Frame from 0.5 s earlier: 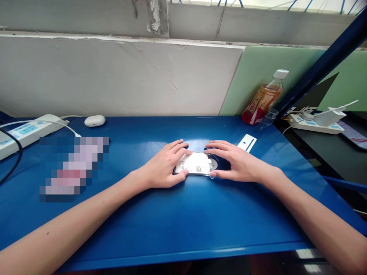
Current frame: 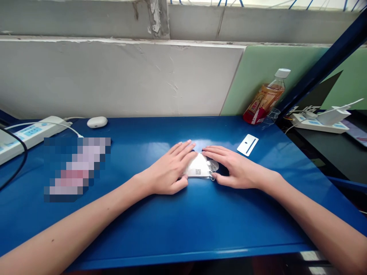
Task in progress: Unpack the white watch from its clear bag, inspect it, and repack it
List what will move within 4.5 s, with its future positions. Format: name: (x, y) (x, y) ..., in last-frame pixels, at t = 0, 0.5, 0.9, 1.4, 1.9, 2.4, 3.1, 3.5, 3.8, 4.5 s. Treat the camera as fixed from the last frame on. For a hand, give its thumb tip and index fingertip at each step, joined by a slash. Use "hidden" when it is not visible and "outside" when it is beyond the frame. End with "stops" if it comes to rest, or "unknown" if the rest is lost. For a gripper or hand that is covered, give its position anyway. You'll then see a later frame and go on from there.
left hand: (185, 177)/(197, 157) (195, 176)/(202, 155) (195, 178)/(203, 156) (196, 176)/(202, 157) (195, 175)/(200, 156) (190, 172)/(197, 152) stops
right hand: (213, 175)/(201, 156) (209, 169)/(200, 155) (210, 165)/(200, 161) (212, 165)/(200, 162) (211, 158)/(212, 160) (211, 164)/(203, 155) (205, 166)/(203, 162) (213, 166)/(207, 161) (217, 164)/(211, 160) (210, 164)/(210, 159)

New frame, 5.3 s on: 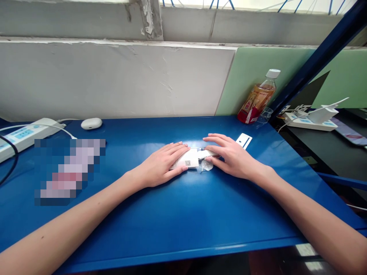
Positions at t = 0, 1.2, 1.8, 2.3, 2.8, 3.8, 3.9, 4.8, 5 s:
white wristwatch: (206, 154) (217, 141) (214, 158) (198, 150) (194, 151) (194, 141) stops
clear plastic bag with white paper insert: (192, 159) (172, 151) stops
left hand: (186, 168)/(190, 151) (188, 166)/(196, 151) (198, 161)/(204, 165) (211, 157)/(223, 172) (201, 156)/(216, 166) (202, 148)/(214, 160) stops
right hand: (207, 158)/(204, 154) (213, 145)/(211, 141) (207, 175)/(207, 159) (202, 105)/(170, 127) (193, 119)/(173, 131) (195, 115)/(175, 123) (193, 119)/(176, 124) (198, 114)/(178, 125) (199, 112)/(177, 123)

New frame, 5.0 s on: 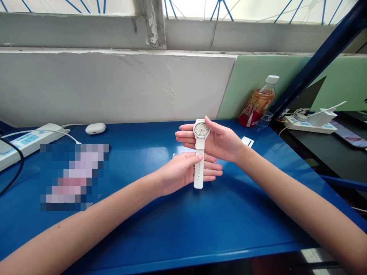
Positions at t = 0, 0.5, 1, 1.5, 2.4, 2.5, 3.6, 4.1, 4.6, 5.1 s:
left hand: (206, 154)/(219, 163) (204, 154)/(217, 162) (206, 154)/(218, 163) (206, 154)/(218, 163) (203, 153)/(212, 158) (200, 152)/(215, 157) (215, 161)/(225, 167) (216, 163)/(225, 167) stops
right hand: (202, 117)/(182, 128) (202, 116)/(181, 128) (200, 117)/(181, 130) (201, 116)/(182, 130) (204, 116)/(188, 125) (202, 115)/(188, 125) (196, 134)/(183, 126) (197, 125)/(183, 127) stops

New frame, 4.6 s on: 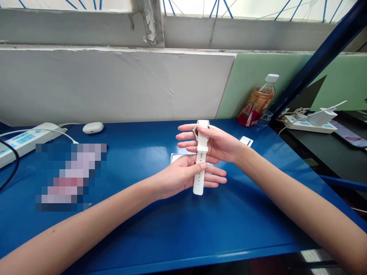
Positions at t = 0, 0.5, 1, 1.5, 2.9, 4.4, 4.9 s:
white wristwatch: (202, 150) (202, 150) (202, 150) (202, 150) (208, 138) (200, 146) (199, 147)
left hand: (213, 164)/(222, 165) (213, 165)/(224, 167) (215, 164)/(223, 166) (214, 165)/(223, 166) (201, 147)/(221, 164) (211, 154)/(217, 164) (211, 155)/(216, 164)
right hand: (195, 127)/(182, 129) (195, 127)/(181, 130) (199, 120)/(180, 130) (199, 120)/(180, 130) (215, 105)/(195, 113) (211, 103)/(180, 127) (211, 103)/(179, 130)

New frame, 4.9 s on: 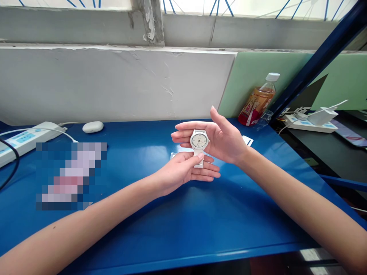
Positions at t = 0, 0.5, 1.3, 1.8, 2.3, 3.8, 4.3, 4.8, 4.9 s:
white wristwatch: (199, 147) (199, 146) (199, 147) (197, 136) (193, 138) (214, 150) (204, 156) stops
clear plastic bag with white paper insert: (174, 155) (174, 155) (174, 155) (174, 155) (174, 155) (196, 158) (194, 160) stops
left hand: (211, 154)/(216, 164) (210, 154)/(217, 166) (209, 154)/(218, 167) (208, 147)/(209, 155) (184, 143)/(189, 135) (195, 167)/(193, 151) (197, 169)/(193, 154) stops
right hand: (210, 102)/(178, 130) (209, 102)/(179, 130) (212, 100)/(180, 132) (214, 98)/(184, 122) (211, 134)/(203, 128) (223, 147)/(219, 148) (208, 155)/(208, 150) (211, 161)/(203, 161) (209, 161)/(201, 161)

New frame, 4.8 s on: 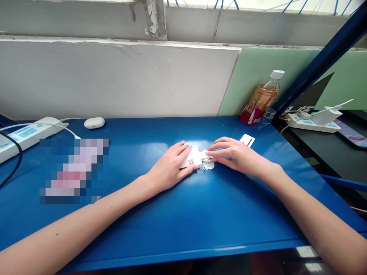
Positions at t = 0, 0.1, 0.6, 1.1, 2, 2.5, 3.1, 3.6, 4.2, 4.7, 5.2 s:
right hand: (212, 159)/(204, 159) (210, 159)/(202, 159) (212, 159)/(203, 159) (214, 155)/(210, 156) (211, 167)/(198, 162) (216, 155)/(203, 149) (207, 164)/(197, 156) (206, 174)/(195, 156) (200, 178)/(196, 157) (198, 179)/(194, 157) (201, 172)/(193, 161)

